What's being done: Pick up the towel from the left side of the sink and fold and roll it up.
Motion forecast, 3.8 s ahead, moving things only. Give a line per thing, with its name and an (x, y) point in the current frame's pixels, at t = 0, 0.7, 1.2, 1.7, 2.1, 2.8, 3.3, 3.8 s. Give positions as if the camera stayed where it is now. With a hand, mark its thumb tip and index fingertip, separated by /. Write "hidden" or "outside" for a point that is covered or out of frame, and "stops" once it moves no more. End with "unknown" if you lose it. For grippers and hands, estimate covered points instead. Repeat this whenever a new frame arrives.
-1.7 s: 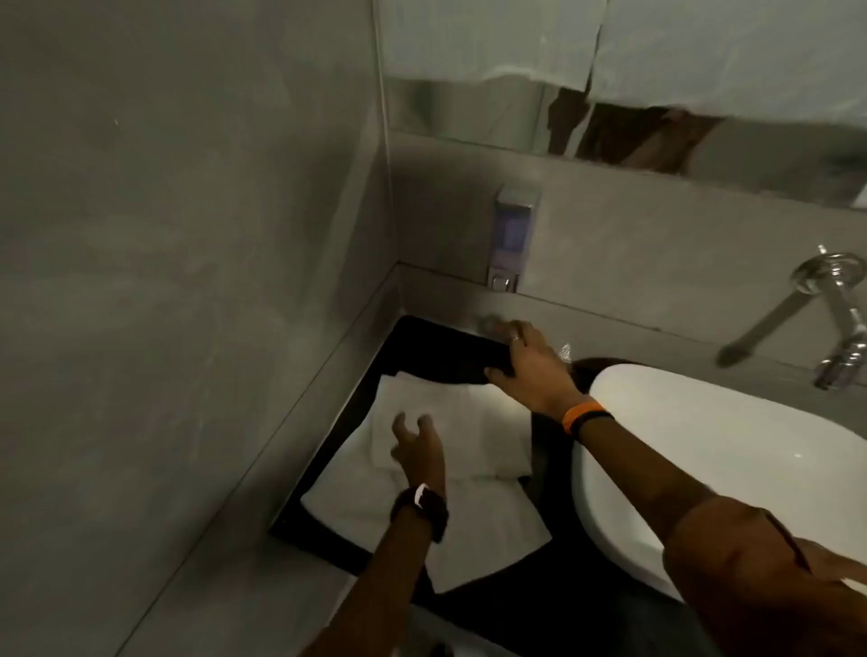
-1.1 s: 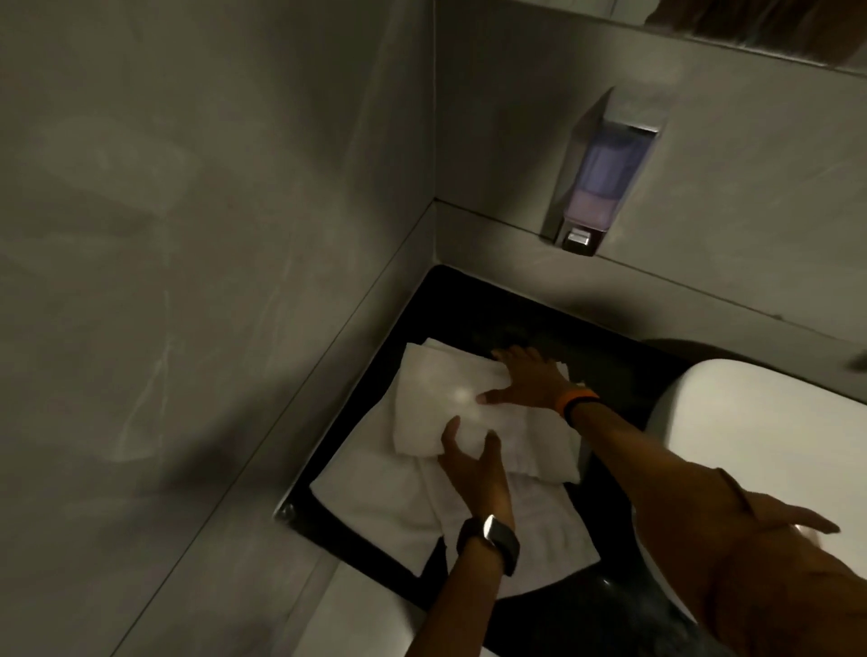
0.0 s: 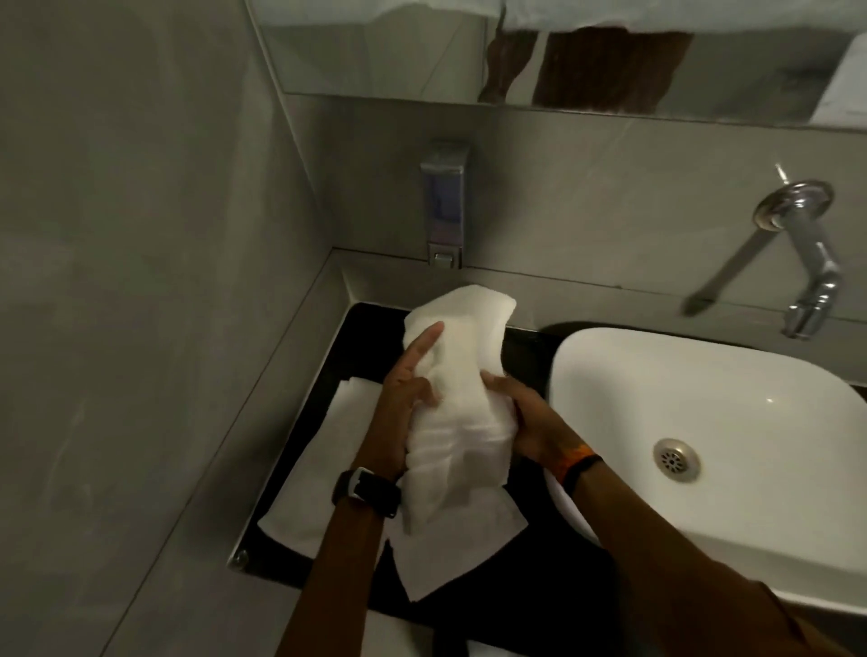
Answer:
white hand towel: (458, 400) outside outside outside outside outside outside outside
left hand: (447, 394)/(447, 330) outside outside outside outside outside outside outside
right hand: (495, 383)/(484, 376) outside outside outside outside outside outside outside

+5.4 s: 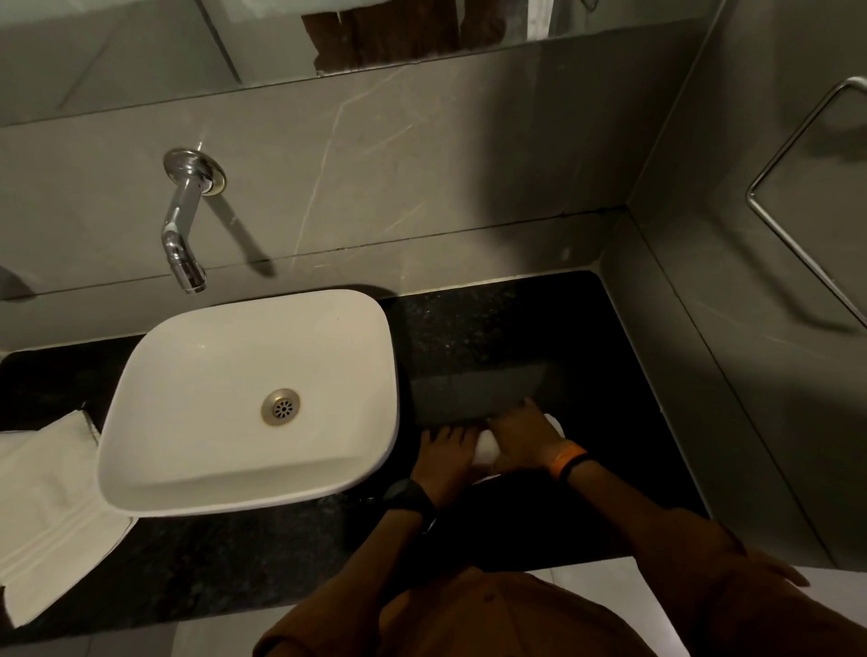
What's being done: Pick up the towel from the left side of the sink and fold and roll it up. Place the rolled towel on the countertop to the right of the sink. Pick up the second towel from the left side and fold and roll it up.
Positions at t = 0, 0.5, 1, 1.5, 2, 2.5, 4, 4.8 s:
white hand towel: (490, 446) (526, 420) (573, 325) (590, 296) (603, 300) stops
white hand towel: (51, 512) (51, 512) (51, 512) (51, 512) (51, 512) (51, 512) (169, 430) (482, 437)
left hand: (490, 470)/(471, 449) (508, 417)/(505, 402) (567, 329)/(565, 309) (588, 303)/(578, 287) (443, 302)/(434, 271) (75, 411)/(59, 377) (136, 435)/(118, 380) (431, 457)/(433, 409)
right hand: (481, 462)/(489, 423) (532, 428)/(549, 404) (596, 325)/(598, 305) (601, 282)/(601, 270) (459, 297)/(470, 272) (90, 403)/(111, 352) (196, 409)/(192, 361) (509, 460)/(516, 418)

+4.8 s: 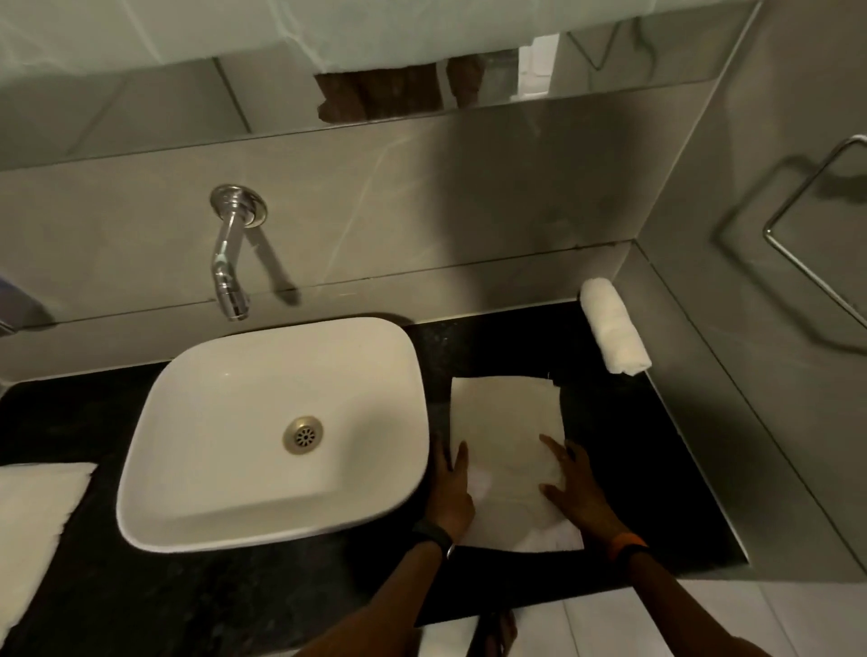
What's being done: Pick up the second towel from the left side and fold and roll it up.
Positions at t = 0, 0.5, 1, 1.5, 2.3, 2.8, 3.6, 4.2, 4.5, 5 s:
left hand: (462, 484)/(463, 435) (489, 547)/(499, 519) (467, 483)/(475, 467) (476, 480)/(482, 473) (493, 491)/(487, 490) (504, 519)/(497, 508) (483, 498)/(483, 491) (498, 494)/(498, 467) (490, 480)/(494, 461) (490, 511)/(496, 494)
right hand: (541, 486)/(545, 443) (549, 565)/(536, 521) (551, 490)/(538, 472) (555, 488)/(537, 473) (553, 505)/(540, 487) (544, 543)/(539, 501) (557, 513)/(548, 490) (549, 484)/(539, 464) (559, 488)/(546, 460) (560, 540)/(554, 502)

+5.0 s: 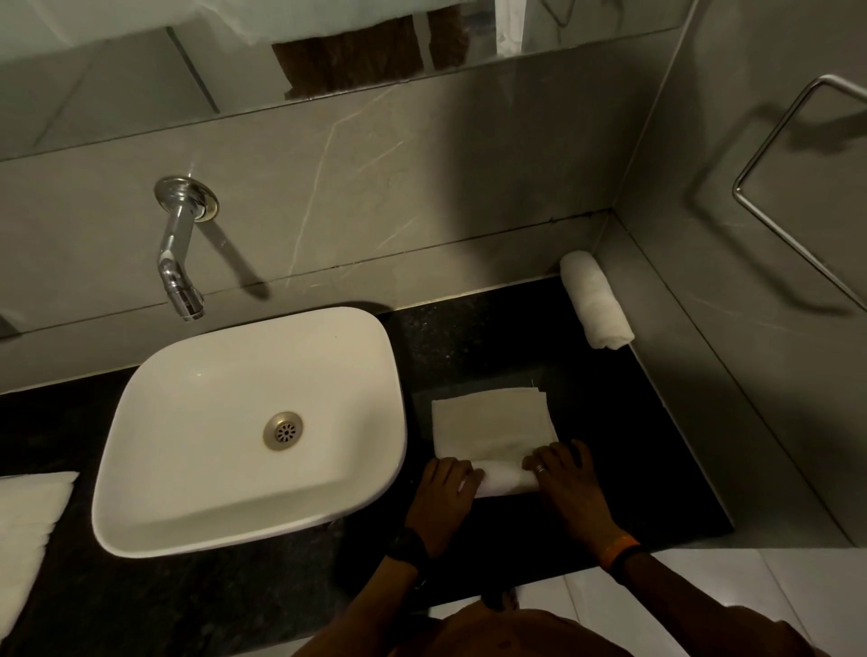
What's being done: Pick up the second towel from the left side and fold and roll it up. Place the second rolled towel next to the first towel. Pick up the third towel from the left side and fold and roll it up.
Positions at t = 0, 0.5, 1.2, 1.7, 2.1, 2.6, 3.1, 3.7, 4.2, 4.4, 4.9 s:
white hand towel: (496, 444) (491, 433) (489, 441) (519, 395) (545, 317) (555, 303) (558, 310) stops
white hand towel: (23, 542) (23, 542) (23, 542) (23, 542) (23, 542) (23, 542) (23, 542) outside outside outside (337, 465)
left hand: (471, 495)/(476, 477) (471, 458)/(471, 430) (473, 449)/(472, 434) (500, 409)/(492, 391) (541, 336)/(530, 308) (542, 315)/(531, 291) (290, 359)/(264, 318) outside outside outside (283, 469)/(292, 407)
right hand: (543, 519)/(536, 481) (522, 476)/(516, 427) (505, 443)/(498, 413) (529, 409)/(538, 383) (570, 333)/(569, 318) (567, 306)/(572, 294) (305, 354)/(326, 302) outside/(27, 494) outside (11, 510)/(4, 468) (352, 429)/(352, 384)

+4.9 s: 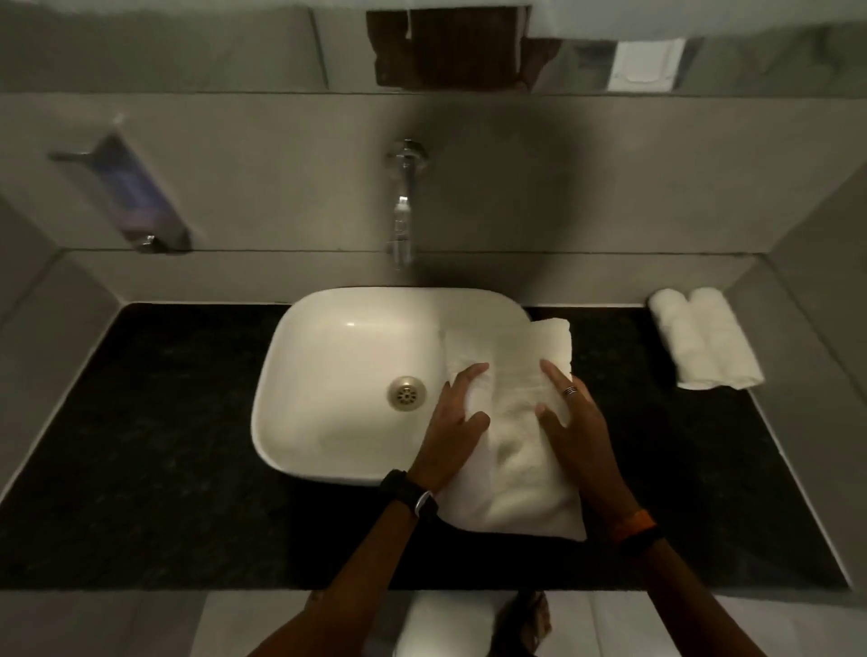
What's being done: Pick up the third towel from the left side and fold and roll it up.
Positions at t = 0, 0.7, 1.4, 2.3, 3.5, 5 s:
white hand towel: (511, 433) (646, 464) (645, 449) (636, 444) (624, 464) (675, 340)
left hand: (482, 424)/(488, 370) (618, 550)/(618, 511) (612, 526)/(623, 495) (618, 530)/(606, 484) (606, 489)/(593, 452) (669, 396)/(630, 337)
right hand: (540, 403)/(546, 362) (668, 540)/(657, 503) (677, 513)/(666, 484) (641, 498)/(633, 467) (621, 494)/(609, 444) (673, 411)/(674, 363)

